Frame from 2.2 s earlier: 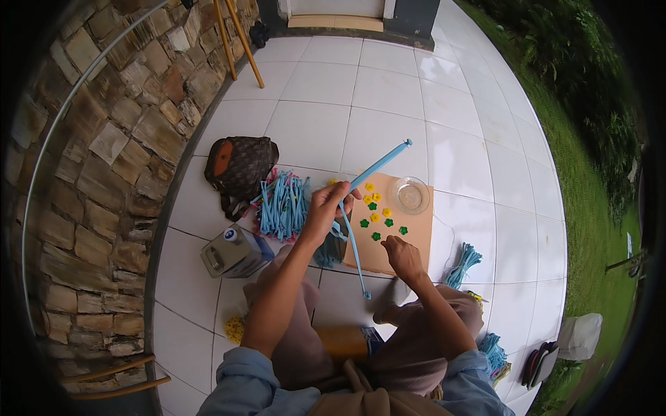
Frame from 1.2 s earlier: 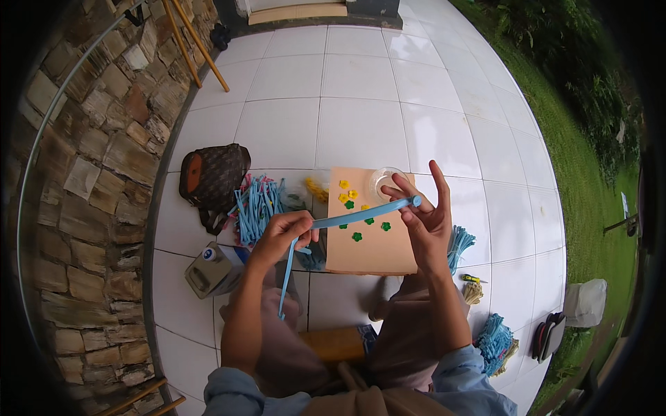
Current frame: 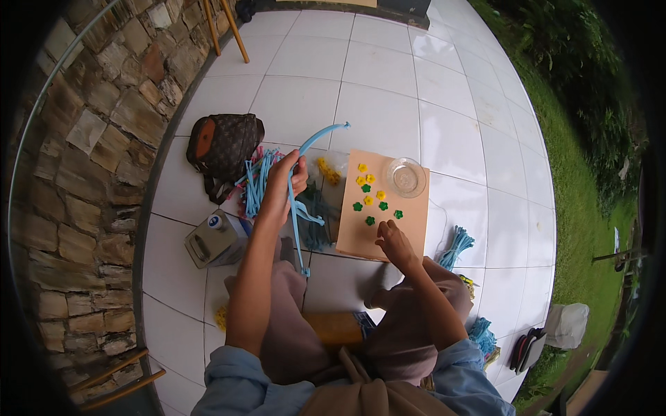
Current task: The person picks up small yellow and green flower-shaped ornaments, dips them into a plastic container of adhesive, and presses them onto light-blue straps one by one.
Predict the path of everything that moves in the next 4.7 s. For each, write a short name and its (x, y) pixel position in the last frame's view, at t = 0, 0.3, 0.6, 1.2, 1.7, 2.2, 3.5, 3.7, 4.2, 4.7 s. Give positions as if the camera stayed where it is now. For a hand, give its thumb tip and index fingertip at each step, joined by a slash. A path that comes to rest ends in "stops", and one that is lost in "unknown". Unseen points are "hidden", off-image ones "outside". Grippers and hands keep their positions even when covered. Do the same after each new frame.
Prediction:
light-blue sandal strap: (298, 156) (314, 158) (324, 160) (328, 162) (336, 177) (335, 179) (340, 190) (340, 192) (342, 195) (361, 203)
green flower ornament: (369, 220) (369, 220) (369, 220) (372, 218) (367, 196) (364, 201) (375, 202) (370, 206) (370, 207) (384, 211)
left hand: (297, 151)/(303, 167) (313, 154)/(318, 170) (322, 155)/(327, 173) (326, 156)/(329, 175) (363, 189)/(337, 189) (360, 195)/(334, 193) (365, 207)/(366, 196) (363, 210)/(364, 199) (365, 210)/(366, 204) (379, 216)/(382, 212)
right hand: (379, 240)/(382, 232) (383, 229)/(388, 228) (376, 223)/(379, 219) (373, 224)/(375, 214) (366, 208)/(371, 189) (371, 213)/(375, 203) (382, 212)/(381, 209) (379, 217)/(378, 213) (380, 218)/(388, 224) (387, 213)/(394, 224)

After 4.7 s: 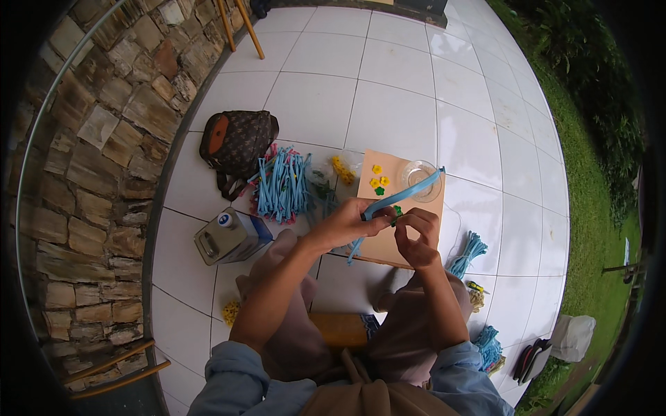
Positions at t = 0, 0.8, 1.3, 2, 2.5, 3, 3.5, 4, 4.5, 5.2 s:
light-blue sandal strap: (371, 209) (345, 174) (372, 182) (385, 180) (385, 181) (384, 181) (385, 179) (373, 169) (378, 172) (378, 172)
green flower ornament: (394, 219) (413, 216) (408, 187) (385, 181) (384, 181) (383, 181) (383, 178) (371, 171) (376, 172) (376, 172)
left hand: (390, 223)/(394, 218) (348, 174)/(355, 189) (369, 181)/(374, 196) (375, 183)/(376, 190) (375, 184)/(375, 191) (375, 188)/(373, 194) (375, 182)/(379, 192) (360, 171)/(363, 188) (367, 176)/(369, 192) (366, 176)/(368, 191)
right hand: (398, 220)/(404, 232) (417, 214)/(435, 235) (417, 191)/(438, 189) (397, 185)/(419, 186) (395, 184)/(421, 188) (392, 185)/(421, 188) (381, 183)/(421, 163) (395, 175)/(401, 166) (379, 181)/(412, 170) (381, 180)/(412, 166)

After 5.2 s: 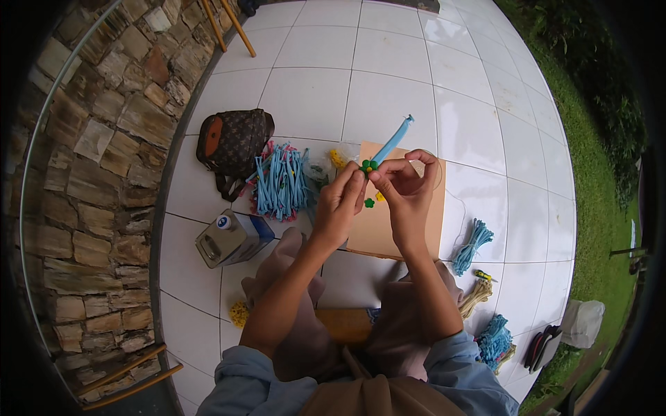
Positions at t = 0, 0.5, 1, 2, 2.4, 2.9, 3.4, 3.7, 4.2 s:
light-blue sandal strap: (370, 165) (371, 167) (378, 163) (386, 179) (350, 169) (317, 163) (310, 155) (317, 157) (253, 184)
light-blue sandal strap: hidden (356, 226) hidden hidden hidden (329, 212) (333, 204) (335, 207) (302, 170)
green flower ornament: (368, 166) (369, 169) (376, 164) (386, 179) (354, 174) (303, 155) hidden hidden hidden
left hand: (358, 171)/(362, 187) (359, 169)/(365, 189) (368, 172)/(385, 177) (370, 174)/(383, 180) (352, 163)/(356, 181) (313, 164)/(308, 153) (311, 164)/(284, 141) (306, 163)/(291, 142) (289, 191)/(284, 159)
right hand: (374, 174)/(406, 157) (394, 164)/(419, 164) (395, 165)/(416, 159) (415, 159)/(425, 144) (424, 157)/(408, 170) (387, 194)/(392, 191) (377, 218)/(384, 207) (368, 223)/(372, 195) (324, 189)/(341, 153)

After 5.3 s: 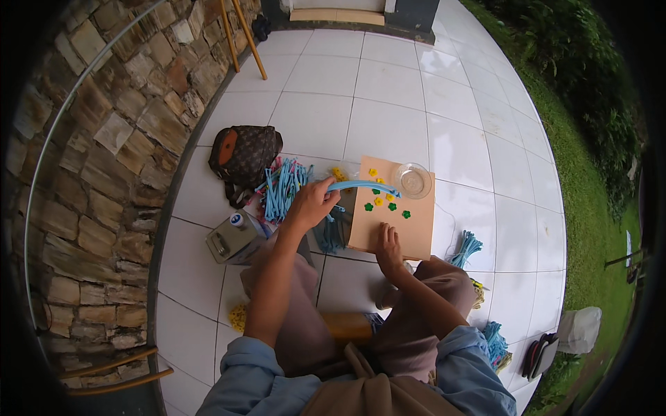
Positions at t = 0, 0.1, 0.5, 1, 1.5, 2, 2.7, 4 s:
light-blue sandal strap: (338, 186) (343, 185) (352, 175) (351, 176) (339, 184) (345, 198) (352, 192) (335, 171)
yellow flower ornament: (378, 202) (378, 202) (378, 202) (378, 202) (378, 202) (378, 202) (378, 202) (364, 186)
left hand: (337, 191)/(333, 183) (345, 189)/(340, 183) (358, 176)/(354, 176) (352, 172)/(347, 177) (351, 188)/(336, 189) (349, 205)/(333, 201) (354, 192)/(341, 186) (356, 178)/(343, 174)
right hand: (383, 242)/(386, 224) (383, 243)/(386, 227) (380, 243)/(382, 237) (383, 218)/(387, 218) (373, 223)/(372, 196) (396, 187)/(387, 181) (404, 181)/(400, 175) (367, 197)/(376, 178)

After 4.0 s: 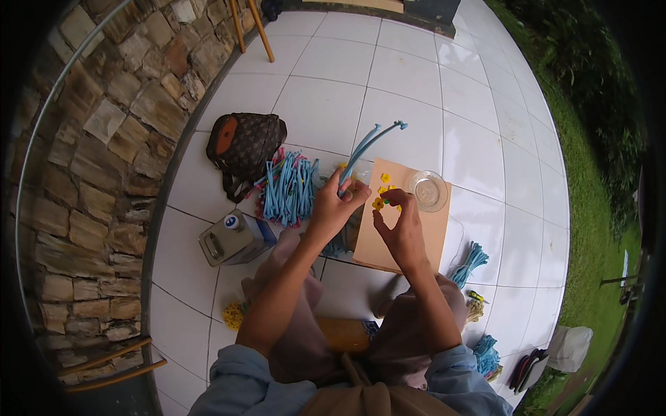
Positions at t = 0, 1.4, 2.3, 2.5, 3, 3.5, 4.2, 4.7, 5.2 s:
light-blue sandal strap: (344, 180) (357, 190) (362, 200) (370, 206) (372, 205) (374, 205) (378, 202) (381, 204) (359, 201)
yellow flower ornament: (378, 204) (406, 194) (405, 192) (403, 195) (390, 192) (390, 191) (395, 191) (394, 192) (377, 195)
left hand: (368, 191)/(354, 184) (365, 186)/(367, 184) (372, 194)/(351, 202) (377, 201)/(359, 211) (376, 204)/(359, 212) (377, 205)/(356, 219) (378, 204)/(351, 222) (386, 204)/(369, 217) (365, 209)/(351, 200)
right hand: (379, 213)/(392, 194) (408, 198)/(431, 183) (410, 198)/(432, 179) (411, 201)/(430, 186) (400, 197)/(424, 194) (398, 196)/(423, 195) (390, 193)/(429, 170) (404, 183)/(434, 163) (389, 199)/(392, 167)

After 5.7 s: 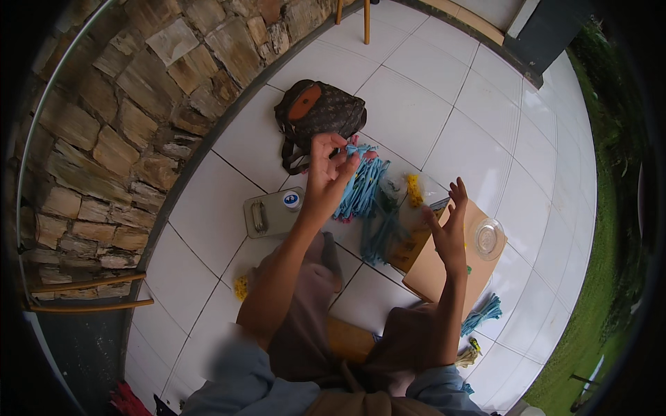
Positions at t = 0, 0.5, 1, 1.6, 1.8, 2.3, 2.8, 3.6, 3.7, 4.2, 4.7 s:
light-blue sandal strap: (354, 153) (339, 162) hidden hidden hidden hidden hidden hidden hidden hidden hidden
light-blue sandal straps: hidden hidden (377, 239) (380, 220) (398, 213) (528, 299) (559, 316) (539, 270) (536, 272) (532, 240) (514, 237)
left hand: (357, 158)/(342, 141) (343, 162)/(331, 149) (373, 209)/(375, 200) (372, 216)/(375, 213) (391, 211)/(388, 196) (513, 272)/(534, 272) (537, 298)/(546, 271) (546, 260)/(510, 271) (542, 264)/(504, 271) (529, 215)/(496, 223) (516, 226)/(509, 234)
right hand: (416, 214)/(453, 178) (335, 182)/(357, 159) (385, 220)/(389, 214) (381, 221)/(401, 207) (409, 215)/(433, 191) (588, 345)/(618, 322) (575, 345)/(603, 307) (608, 307)/(627, 266) (606, 307)/(626, 264) (546, 308)/(583, 248) (542, 273)/(563, 231)

